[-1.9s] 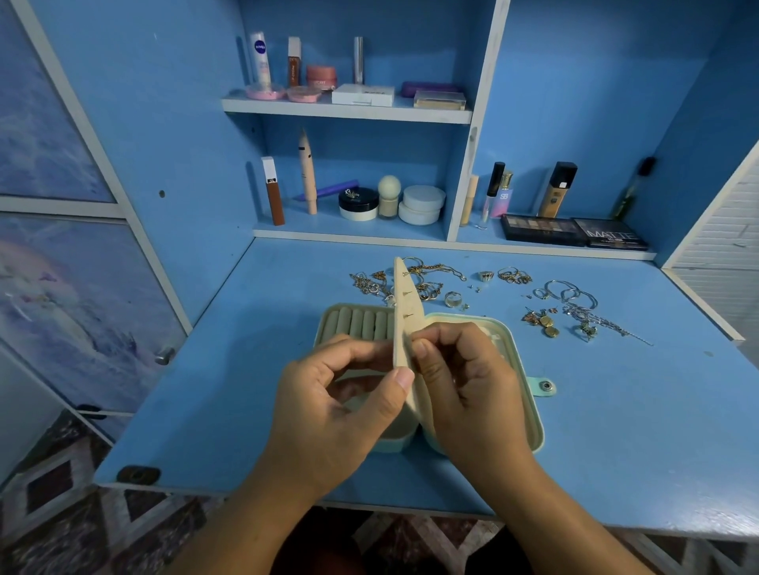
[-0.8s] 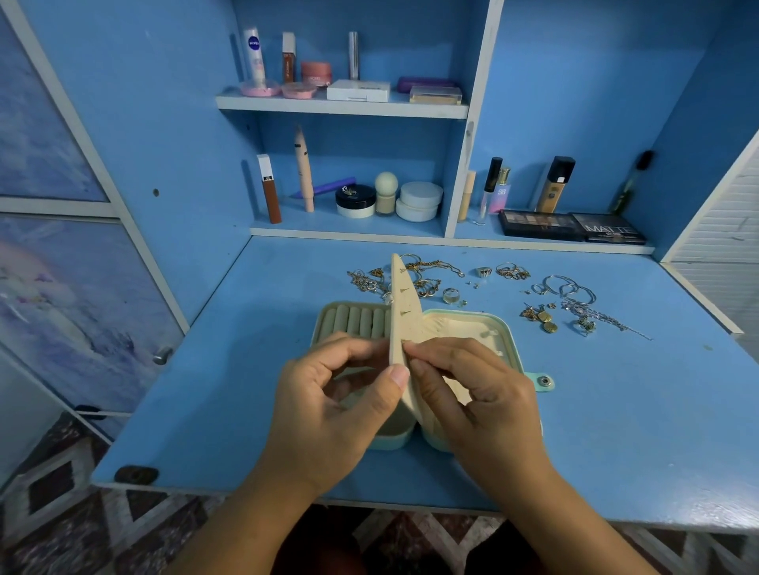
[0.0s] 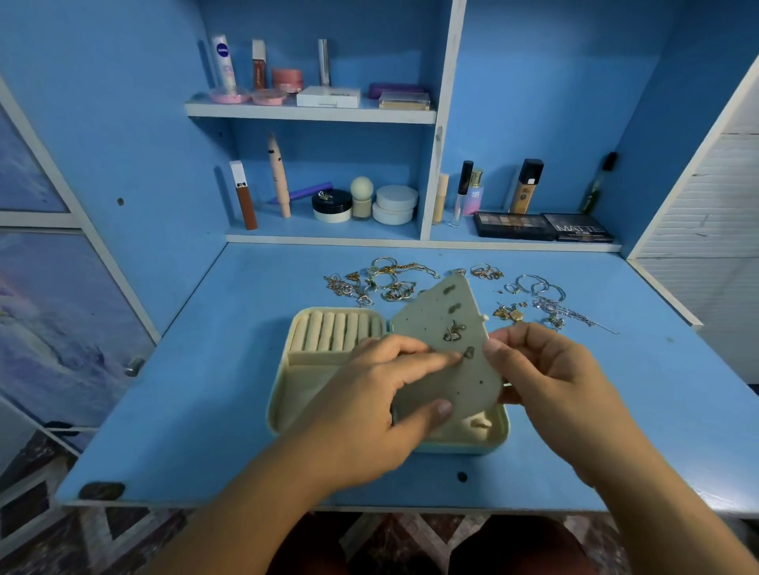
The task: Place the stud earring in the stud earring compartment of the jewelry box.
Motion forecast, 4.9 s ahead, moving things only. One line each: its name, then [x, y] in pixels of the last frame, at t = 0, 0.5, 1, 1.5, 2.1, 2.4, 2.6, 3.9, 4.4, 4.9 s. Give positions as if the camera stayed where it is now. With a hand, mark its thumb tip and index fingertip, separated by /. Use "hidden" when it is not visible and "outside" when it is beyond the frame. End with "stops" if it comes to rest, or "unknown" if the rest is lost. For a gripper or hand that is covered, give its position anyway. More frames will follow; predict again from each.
cream perforated earring panel of the jewelry box: [445, 350] [451, 376] [454, 376] [456, 376] [461, 382] [461, 382] [461, 382] [446, 343] [442, 340] [420, 341]
small silver stud earring: [468, 352] [483, 386] [483, 386] [483, 386] [483, 386] [483, 386] [483, 386] [483, 386] [483, 386] hidden
small silver stud earring: hidden hidden hidden [479, 312] [454, 357] [449, 358] [442, 358] [450, 375] [454, 373] hidden
left hand: [455, 401]/[464, 349] [459, 415]/[452, 371] [455, 416]/[450, 373] [445, 386]/[439, 359] [457, 361]/[455, 344] [452, 361]/[451, 352] [446, 361]/[443, 353] [451, 378]/[454, 366] [457, 375]/[457, 362] [427, 394]/[426, 351]
right hand: [483, 339]/[480, 354] [493, 383]/[498, 398] [533, 281]/[523, 275] [483, 301]/[481, 313] [454, 353]/[443, 376] [463, 345]/[447, 367] [486, 312]/[477, 305] [458, 366]/[449, 325] [452, 367]/[441, 319] [424, 373]/[417, 345]

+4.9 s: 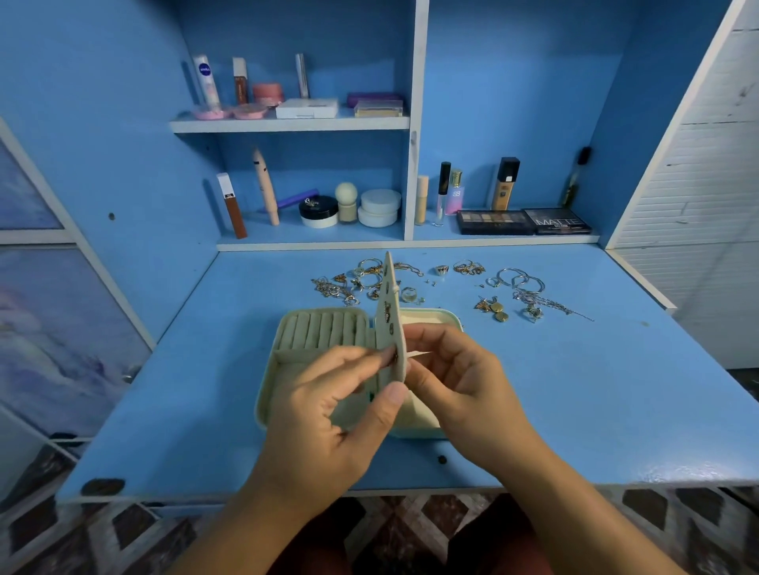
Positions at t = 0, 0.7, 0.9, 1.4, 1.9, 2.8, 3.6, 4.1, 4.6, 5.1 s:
cream perforated earring panel of the jewelry box: [390, 330] [326, 348] [325, 349] [327, 348] [322, 343] [324, 331] [319, 332] [326, 332] [330, 331] [366, 336]
left hand: [397, 378]/[397, 339] [310, 384]/[318, 365] [306, 382]/[317, 359] [302, 385]/[318, 368] [320, 375]/[321, 361] [312, 375]/[333, 360] [316, 376]/[331, 353] [323, 377]/[341, 357] [331, 377]/[340, 352] [377, 394]/[386, 346]
right hand: [400, 361]/[394, 336] [394, 334]/[380, 328] [483, 276]/[474, 276] [480, 275]/[485, 283] [376, 289]/[373, 298] [336, 351]/[332, 358] [336, 364]/[331, 348] [338, 367]/[335, 370] [345, 372]/[344, 363] [410, 334]/[387, 331]

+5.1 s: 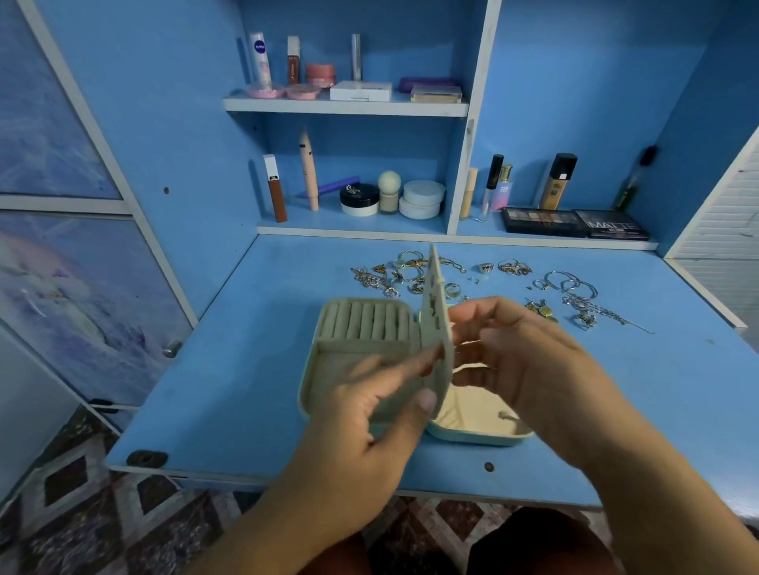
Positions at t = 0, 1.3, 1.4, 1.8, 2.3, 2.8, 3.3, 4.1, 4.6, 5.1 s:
cream perforated earring panel of the jewelry box: [435, 332] [483, 367] [483, 366] [483, 362] [484, 362] [484, 362] [484, 362] [490, 355] stops
round green and gold stud earring: [545, 311] [545, 311] [545, 311] [548, 309] [515, 305] [472, 300] [451, 302] [455, 305] [467, 300] [472, 301]
left hand: [435, 394]/[445, 343] [443, 344]/[446, 323] [440, 338]/[437, 311] [439, 330]/[437, 309] [439, 329]/[437, 310] [479, 312]/[483, 287] [458, 312]/[464, 292] [460, 316]/[470, 296] [470, 307]/[482, 286] [466, 307]/[474, 281]
right hand: [473, 333]/[444, 327] [526, 377]/[531, 380] [523, 373]/[530, 381] [558, 304]/[554, 302] [551, 277]/[556, 287] [475, 293]/[466, 313] [509, 290]/[500, 295] [502, 292]/[489, 291] [498, 292]/[488, 288] [498, 293]/[487, 285]

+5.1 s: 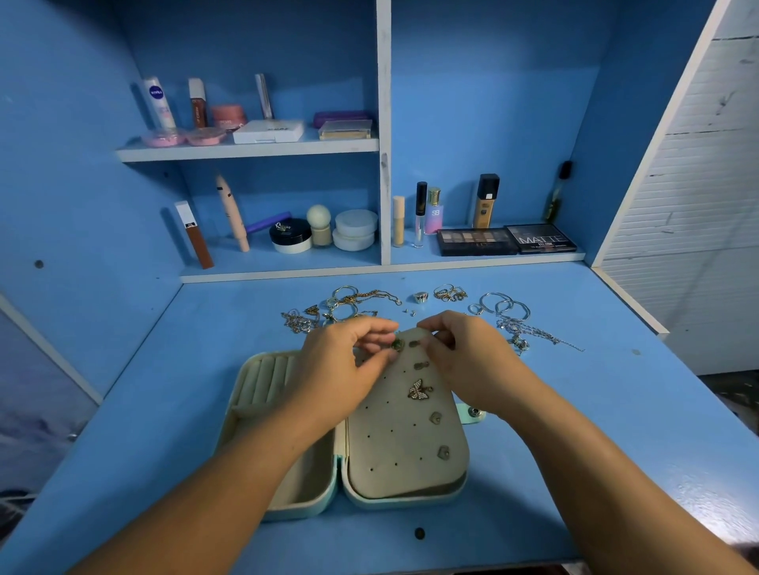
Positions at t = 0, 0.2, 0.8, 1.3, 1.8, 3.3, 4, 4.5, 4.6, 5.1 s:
cream perforated earring panel of the jewelry box: [407, 415] [407, 416] [389, 397] [319, 397] [286, 406] [286, 410] [287, 411] [289, 409] stops
round green and gold stud earring: [397, 344] [396, 346] [380, 334] hidden hidden hidden hidden hidden hidden hidden
left hand: [392, 351]/[398, 323] [393, 353]/[398, 334] [382, 338]/[386, 336] [327, 323]/[341, 346] [271, 341]/[301, 375] [270, 345]/[290, 359] [267, 346]/[289, 371] [269, 344]/[295, 363] [271, 345]/[294, 368] [273, 343]/[306, 361]
right hand: [424, 332]/[415, 322] [424, 333]/[416, 322] [425, 308]/[396, 306] [397, 365]/[375, 371] [444, 305]/[434, 302] [313, 327]/[308, 331] [309, 328]/[307, 326] [315, 338]/[309, 336] stops

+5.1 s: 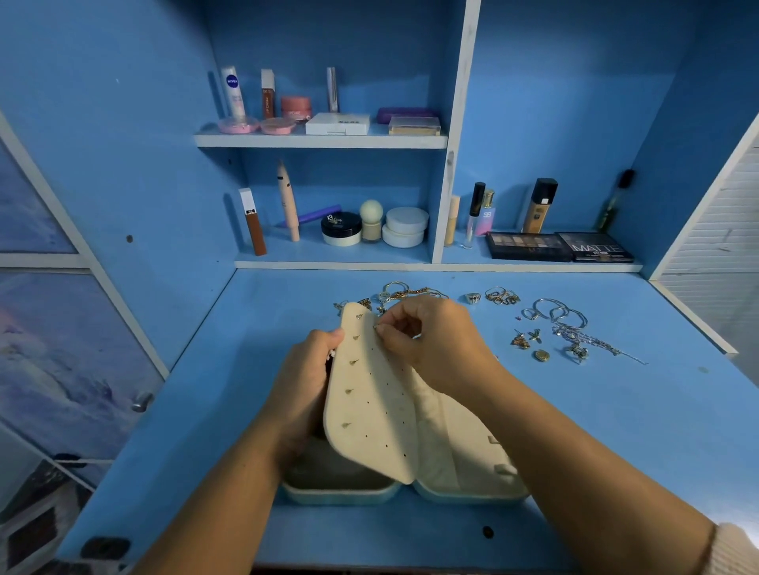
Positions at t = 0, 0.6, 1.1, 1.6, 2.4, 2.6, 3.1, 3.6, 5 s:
cream perforated earring panel of the jewelry box: [369, 395] [372, 393] [374, 394] [376, 391] [408, 381] [417, 382] [471, 420] stops
round green and gold stud earring: [541, 356] [541, 356] [541, 356] [538, 356] [535, 355] [533, 357] [530, 350] [476, 372] [436, 367]
left hand: [344, 330]/[370, 351] [353, 323]/[363, 348] [350, 327]/[366, 352] [347, 328]/[382, 354] [388, 336]/[409, 345] [406, 358]/[417, 344] [443, 418]/[439, 393] [475, 383]/[468, 354] [444, 370]/[444, 351]
right hand: [381, 327]/[377, 332] [381, 318]/[381, 324] [378, 316]/[382, 322] [541, 350]/[537, 336] [533, 355]/[534, 343] [539, 350]/[538, 357] [537, 339]/[534, 351] [477, 356]/[473, 375] [494, 345]/[486, 332]

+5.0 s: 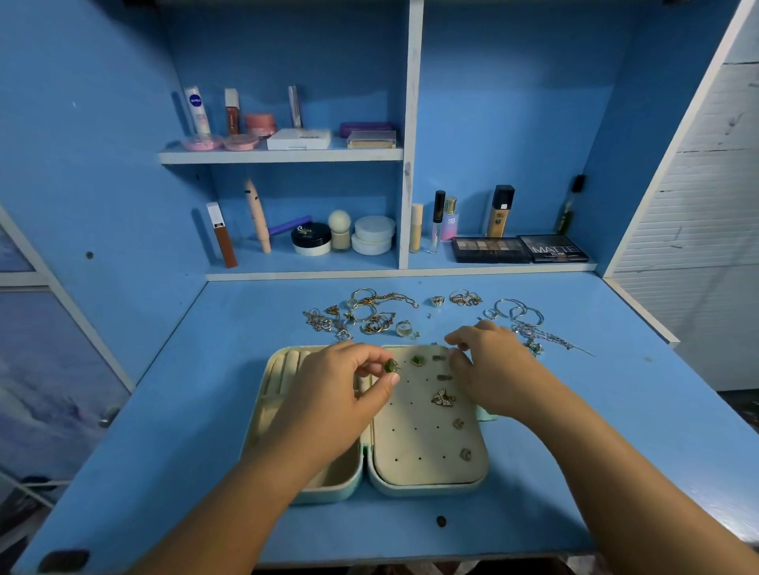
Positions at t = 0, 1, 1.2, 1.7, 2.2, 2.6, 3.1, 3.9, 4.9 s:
cream perforated earring panel of the jewelry box: [422, 416] [429, 406] [430, 406] [427, 403] [381, 380] [354, 384] [330, 391] stops
round green and gold stud earring: [390, 366] [412, 360] [415, 361] [417, 363] hidden hidden hidden hidden hidden
left hand: [398, 369]/[399, 351] [420, 365]/[419, 341] [425, 366]/[420, 346] [410, 366]/[420, 352] [378, 331]/[384, 342] [349, 344]/[359, 380] [301, 347]/[323, 366] [297, 354]/[325, 371] [293, 345]/[319, 370]
right hand: [450, 344]/[446, 333] [458, 330]/[438, 319] [462, 339]/[444, 317] [462, 338]/[443, 321] [407, 356]/[378, 332] [418, 376]/[402, 379] [467, 320]/[455, 316] [445, 309]/[441, 310] [375, 336]/[375, 342]

